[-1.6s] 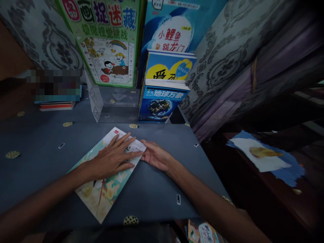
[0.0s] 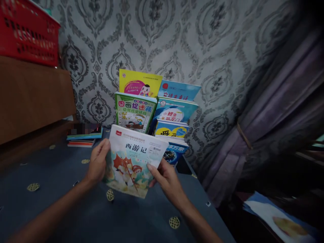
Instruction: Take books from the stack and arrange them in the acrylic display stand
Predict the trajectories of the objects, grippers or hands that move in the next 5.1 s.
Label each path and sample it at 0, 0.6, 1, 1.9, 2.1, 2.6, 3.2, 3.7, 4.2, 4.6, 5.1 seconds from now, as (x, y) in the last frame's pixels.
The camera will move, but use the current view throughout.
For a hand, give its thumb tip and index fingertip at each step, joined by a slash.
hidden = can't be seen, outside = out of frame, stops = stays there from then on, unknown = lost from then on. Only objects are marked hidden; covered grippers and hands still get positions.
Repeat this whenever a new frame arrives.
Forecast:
white and teal Journey to the West book: (133, 162) (126, 162) (128, 164) (128, 155) (131, 135) (136, 107) (135, 111) (134, 110) (135, 112) (134, 115) (134, 116)
right hand: (147, 165)/(142, 156) (139, 163)/(137, 162) (143, 166)/(143, 168) (145, 159)/(144, 163) (151, 142)/(148, 143) (157, 113)/(153, 109) (151, 114)/(149, 113) (147, 113)/(147, 113) (144, 117)/(146, 117) (143, 120)/(144, 119) (143, 122)/(143, 116)

